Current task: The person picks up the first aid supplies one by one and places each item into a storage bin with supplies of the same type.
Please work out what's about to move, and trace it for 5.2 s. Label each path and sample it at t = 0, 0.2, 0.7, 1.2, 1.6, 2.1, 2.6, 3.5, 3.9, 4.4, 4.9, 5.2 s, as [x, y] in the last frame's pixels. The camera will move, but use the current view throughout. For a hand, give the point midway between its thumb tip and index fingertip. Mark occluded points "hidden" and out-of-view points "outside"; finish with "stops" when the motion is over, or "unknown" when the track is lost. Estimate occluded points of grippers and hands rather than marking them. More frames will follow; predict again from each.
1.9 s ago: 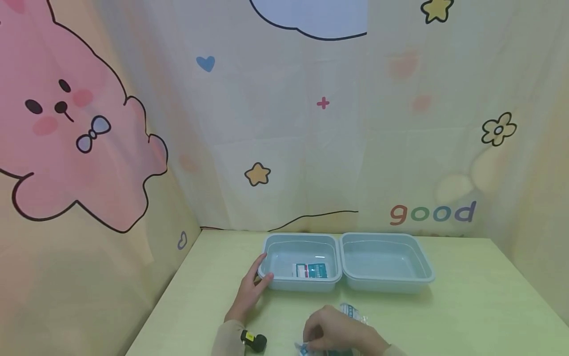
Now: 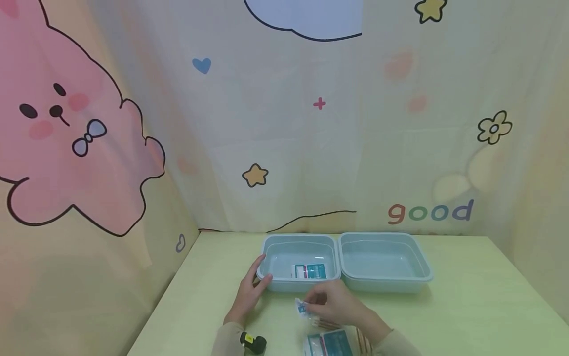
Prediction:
small blue and white wipe sachet: [302, 309] [303, 304] [304, 294] [305, 286] [306, 281] [307, 274] [308, 269] [310, 268] stops
right hand: [307, 298] [308, 294] [309, 286] [310, 279] [310, 273] [312, 268] [313, 265] [315, 264] stops

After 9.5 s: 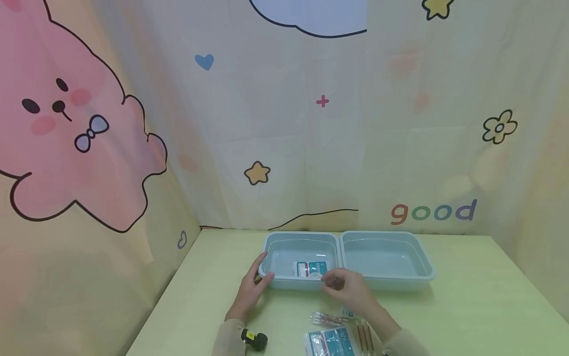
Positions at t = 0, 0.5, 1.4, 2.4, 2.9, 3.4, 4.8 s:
right hand: [323, 278] [320, 286] [317, 308] [318, 318] [318, 320] [320, 325] [321, 334]

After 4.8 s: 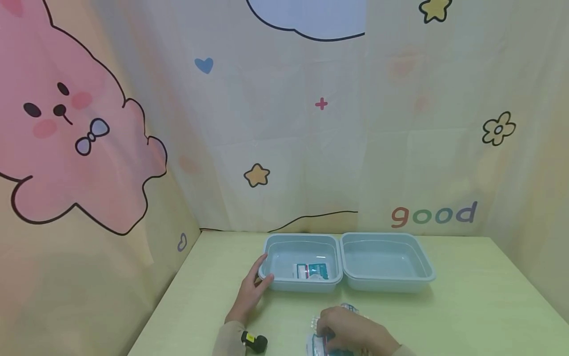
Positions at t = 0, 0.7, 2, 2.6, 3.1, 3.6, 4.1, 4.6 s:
teal and white bandage packet: [332, 347] [331, 346] [328, 347] [325, 342] [323, 335] [323, 330] [322, 327] [321, 322]
right hand: [321, 336] [321, 337] [317, 331] [317, 324] [316, 317] [315, 312] [316, 309] [316, 304]

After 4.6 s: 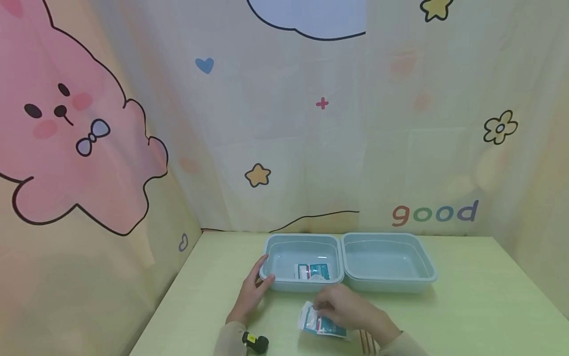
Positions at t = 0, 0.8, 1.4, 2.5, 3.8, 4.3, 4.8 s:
teal and white bandage packet: [323, 321] [322, 316] [320, 311] [318, 303] [316, 284] stops
right hand: [317, 304] [317, 298] [317, 294] [316, 286] [318, 270] [320, 269] [319, 266]

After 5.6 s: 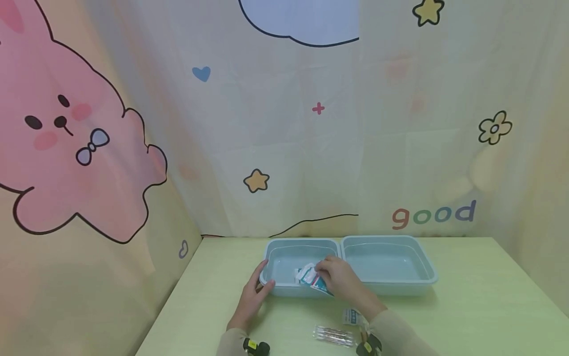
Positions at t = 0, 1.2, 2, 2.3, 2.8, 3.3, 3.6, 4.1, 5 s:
right hand: [318, 266] [314, 262] [324, 262] [328, 265] [335, 272] [339, 282] [341, 285] [343, 292] [345, 302]

